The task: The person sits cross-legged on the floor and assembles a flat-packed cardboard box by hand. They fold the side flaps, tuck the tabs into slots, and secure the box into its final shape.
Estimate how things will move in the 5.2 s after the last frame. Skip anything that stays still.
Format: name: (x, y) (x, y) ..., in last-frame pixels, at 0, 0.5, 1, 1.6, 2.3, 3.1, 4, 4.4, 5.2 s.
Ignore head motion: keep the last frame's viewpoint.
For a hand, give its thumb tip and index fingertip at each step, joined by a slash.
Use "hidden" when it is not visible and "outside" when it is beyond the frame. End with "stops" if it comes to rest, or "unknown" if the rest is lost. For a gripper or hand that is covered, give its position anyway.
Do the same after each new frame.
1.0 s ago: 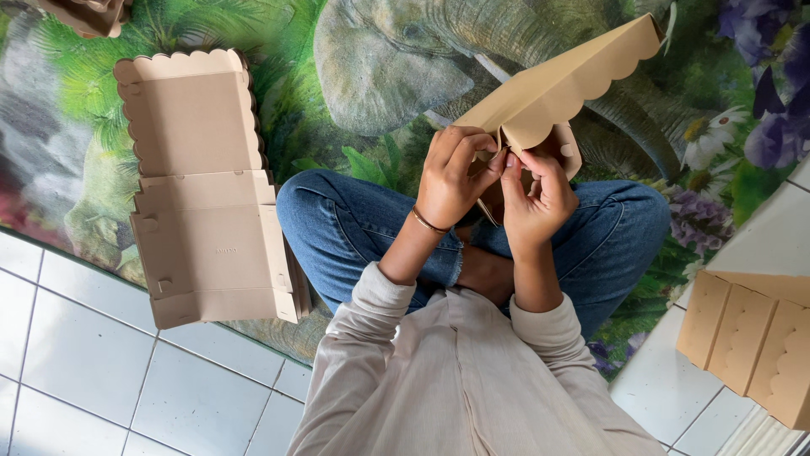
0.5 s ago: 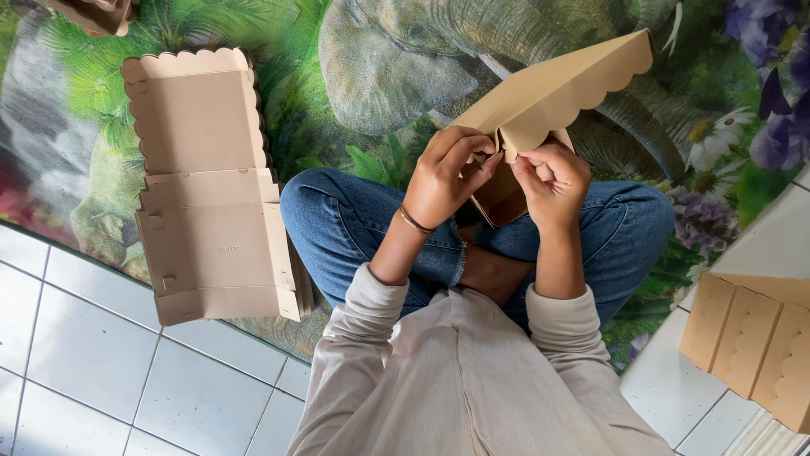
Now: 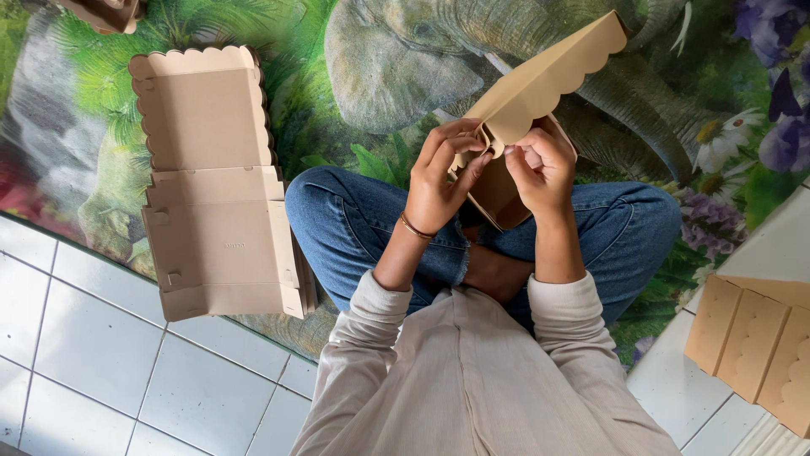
brown cardboard box with scalloped lid: (532, 114) (522, 111) (523, 113) (524, 157) (490, 183) (516, 181) (493, 156) (513, 90) (502, 99)
left hand: (487, 153)/(479, 144) (485, 154)/(472, 137) (477, 155)/(462, 140) (481, 183)/(475, 179) (480, 206)/(478, 215) (482, 226)/(481, 223) (446, 84)/(444, 71) (452, 32)/(449, 43) (418, 125)/(419, 112)
right hand: (513, 140)/(511, 143) (488, 138)/(483, 131) (480, 137)/(480, 125) (504, 174)/(517, 176) (502, 191)/(536, 162) (509, 176)/(519, 160) (591, 143)/(643, 106) (618, 75)/(624, 48) (530, 175)/(541, 121)

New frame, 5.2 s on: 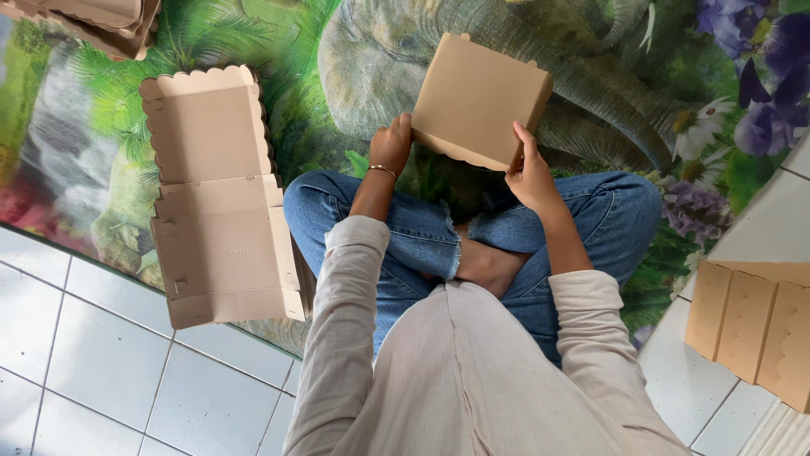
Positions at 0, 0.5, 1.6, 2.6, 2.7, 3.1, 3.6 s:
brown cardboard box with scalloped lid: (481, 101) (481, 101) (494, 92) stops
left hand: (406, 131)/(406, 119) (423, 114)/(417, 129) (471, 129)/(462, 136) (427, 79)/(427, 99) (433, 89)/(429, 107) (434, 110)/(432, 121) (435, 106)/(429, 112)
right hand: (510, 169)/(516, 117) (505, 151)/(544, 121) (499, 148)/(504, 152) (505, 148)/(510, 152) (508, 147)/(515, 149) (506, 143)/(516, 149) (506, 138)/(528, 140)

